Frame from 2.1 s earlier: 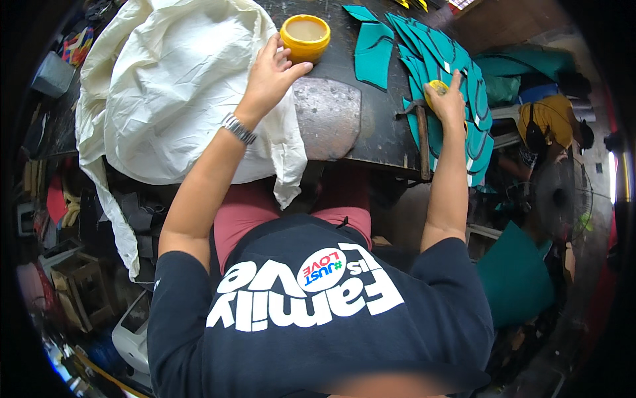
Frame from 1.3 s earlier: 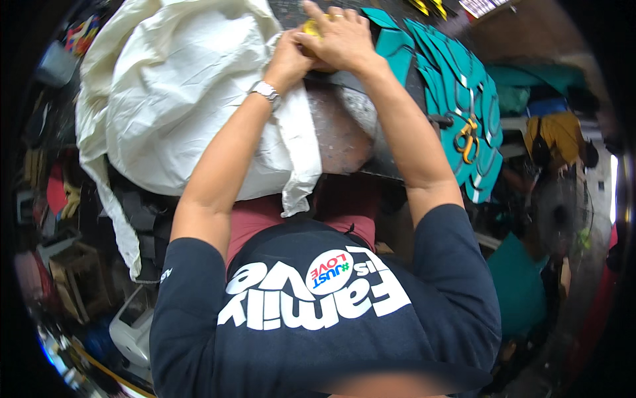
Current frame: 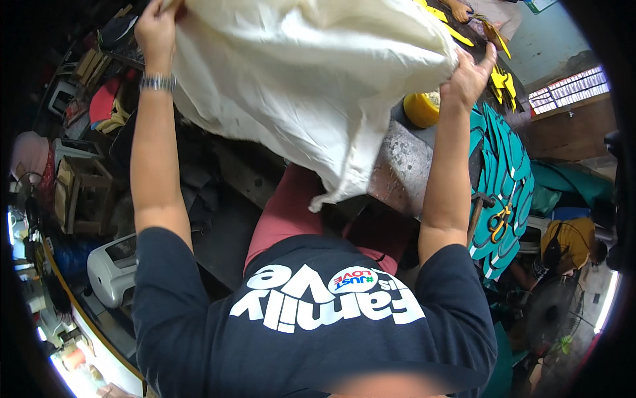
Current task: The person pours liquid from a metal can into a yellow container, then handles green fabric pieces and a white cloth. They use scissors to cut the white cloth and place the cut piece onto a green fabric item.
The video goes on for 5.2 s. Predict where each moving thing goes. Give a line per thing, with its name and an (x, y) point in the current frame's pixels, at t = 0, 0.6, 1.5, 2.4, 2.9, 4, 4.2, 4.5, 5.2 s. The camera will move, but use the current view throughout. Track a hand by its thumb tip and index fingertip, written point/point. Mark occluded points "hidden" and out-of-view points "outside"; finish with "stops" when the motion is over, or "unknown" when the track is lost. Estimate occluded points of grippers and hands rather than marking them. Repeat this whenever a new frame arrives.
large white cloth: (308, 75) (297, 89) (303, 105) (276, 93) (265, 93) (284, 113) (295, 110) (295, 121) (301, 146)
left hand: (175, 1)/outside (236, 27)/(224, 13) (208, 105)/(196, 97) (191, 129)/(181, 119) (134, 115)/(141, 105) (156, 100)/(142, 100) (186, 138)/(167, 125) (296, 218)/(299, 193) (279, 232)/(285, 221)
right hand: (452, 49)/(487, 43) (354, 122)/(328, 105) (409, 175)/(429, 144) (335, 68)/(347, 44) outside (331, 65)/(332, 38) (361, 152)/(361, 117) (457, 201)/(467, 187) (499, 215)/(513, 206)

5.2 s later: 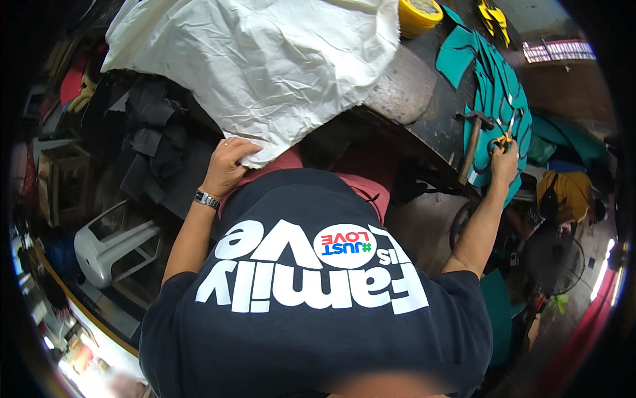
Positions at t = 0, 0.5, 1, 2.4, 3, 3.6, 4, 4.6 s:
large white cloth: (268, 60) (269, 30) (267, 35) (267, 48) (266, 50) (262, 52) (259, 53) (249, 46)
orange and black scissors: (507, 137) (526, 145) (431, 136) (425, 84) (419, 86) (424, 95) (420, 98) (406, 96)
left hand: (252, 161)/(257, 148) (365, 128)/(372, 91) (336, 104)/(352, 93) (360, 107)/(382, 92) (363, 97)/(380, 78) (367, 106)/(387, 94) (355, 105)/(366, 85) (351, 48)/(359, 38)
right hand: (498, 146)/(512, 139) (519, 155)/(525, 139) (454, 159)/(418, 139) (440, 102)/(426, 75) (435, 104)/(421, 74) (443, 121)/(427, 84) (436, 122)/(424, 86) (417, 119)/(411, 86)

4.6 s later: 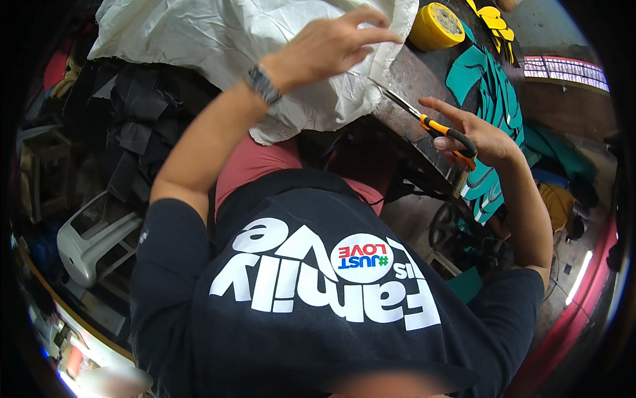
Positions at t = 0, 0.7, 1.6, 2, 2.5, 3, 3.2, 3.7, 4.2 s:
large white cloth: (263, 40) (288, 46) (292, 49) (293, 50) (287, 46) (290, 48) (289, 49) (293, 43) (288, 44)
orange and black scissors: (424, 119) (435, 117) (434, 109) (432, 107) (427, 111) (423, 112) (422, 112) (418, 117) (426, 129)
left hand: (375, 59)/(384, 49) (425, 69)/(426, 67) (429, 76)/(432, 72) (431, 80)/(433, 74) (426, 76)/(436, 68) (385, 111)/(393, 101) (379, 111)/(392, 105) (386, 119)/(400, 112) (376, 131)/(394, 124)
right hand: (434, 145)/(425, 103) (446, 138)/(430, 103) (449, 133)/(424, 96) (448, 133)/(423, 94) (440, 138)/(420, 98) (442, 137)/(415, 100) (442, 138)/(415, 103) (434, 147)/(409, 101) (442, 156)/(416, 116)

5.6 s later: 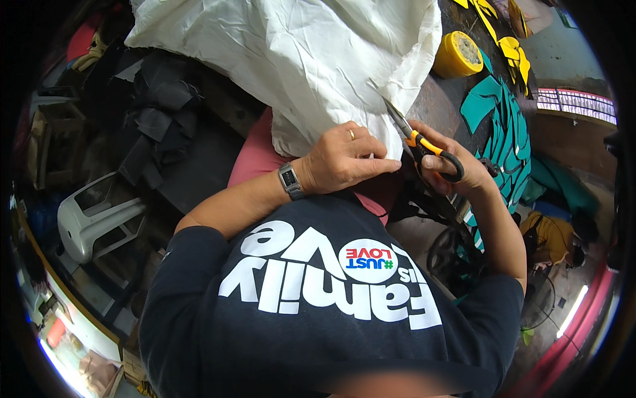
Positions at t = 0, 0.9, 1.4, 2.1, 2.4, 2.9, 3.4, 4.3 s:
large white cloth: (308, 55) (300, 47) (283, 38) (273, 49) (272, 53) (281, 38) (299, 43) (291, 32)
orange and black scissors: (411, 136) (393, 100) (384, 75) (356, 52) (356, 54) (353, 58) (373, 37) (369, 54)
left hand: (381, 167)/(397, 164) (378, 192)/(397, 188) (376, 197)/(395, 194) (378, 218)/(398, 217) (381, 229)/(397, 225) (303, 142)/(286, 110) (225, 92)/(232, 79) (339, 121)/(340, 107)
right hand: (422, 160)/(406, 127) (404, 123)/(408, 134) (394, 94)/(382, 85) (357, 57)/(373, 73) (354, 64)/(378, 81) (354, 67)/(355, 70) (378, 44)/(374, 45) (376, 62)/(366, 69)

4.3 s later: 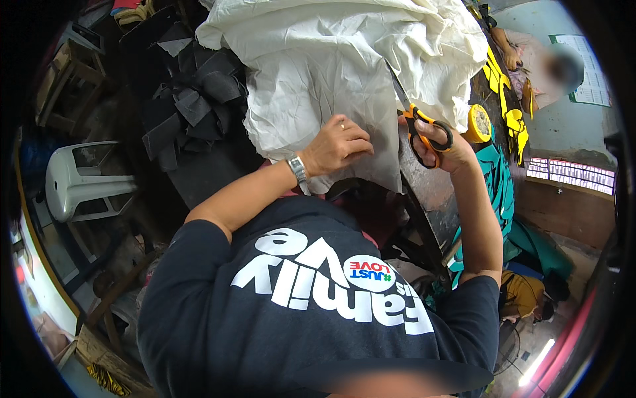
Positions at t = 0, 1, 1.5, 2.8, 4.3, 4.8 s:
large white cloth: (348, 70) (344, 86) (340, 87) (334, 71) (335, 77) (332, 76)
orange and black scissors: (410, 111) (392, 141) (391, 127) (369, 88) (367, 91) (363, 78)
left hand: (365, 159)/(369, 147) (353, 188)/(345, 180) (348, 191)/(339, 184) (358, 205)/(349, 199) (353, 217)/(347, 212) (353, 230)/(351, 224)
right hand: (417, 120)/(402, 122) (398, 145)/(386, 152) (404, 131)/(385, 141) (375, 86)/(372, 103) (364, 91)/(365, 110) (361, 75)/(364, 99)

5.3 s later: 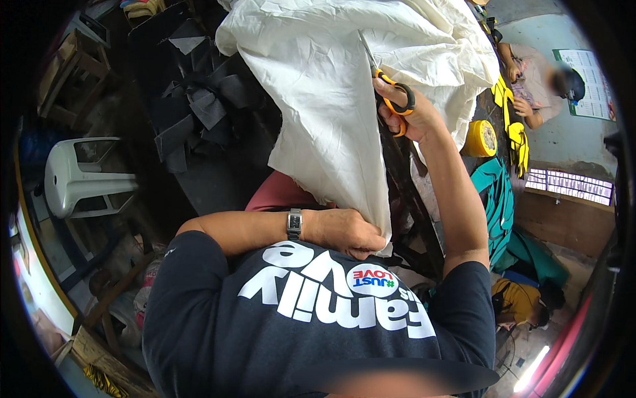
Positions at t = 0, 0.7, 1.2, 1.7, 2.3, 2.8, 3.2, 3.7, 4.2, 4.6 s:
large white cloth: (353, 85) (376, 87) (375, 93) (371, 79) (375, 65) (365, 94) (367, 74) (368, 66) (365, 43) (368, 50)
orange and black scissors: (378, 75) (436, 68) (438, 67) (441, 66) (427, 70) (404, 119) (397, 117) (391, 105) (377, 84) (383, 88)
left hand: (367, 252)/(367, 245) (300, 62)/(297, 54) (269, 11)/(269, 13) outside (390, 132)/(388, 125) (378, 203)/(378, 196) (299, 14)/outside outside (353, 75)/(330, 39) (376, 112)/(358, 82)
right hand: (372, 78)/(375, 94) (429, 65)/(429, 75) (432, 66)/(431, 74) (440, 53)/(436, 62) (430, 78)/(420, 84) (417, 139)/(399, 129) (406, 138)/(390, 123) (403, 120)/(381, 109) (380, 94)/(374, 111) (388, 96)/(385, 117)

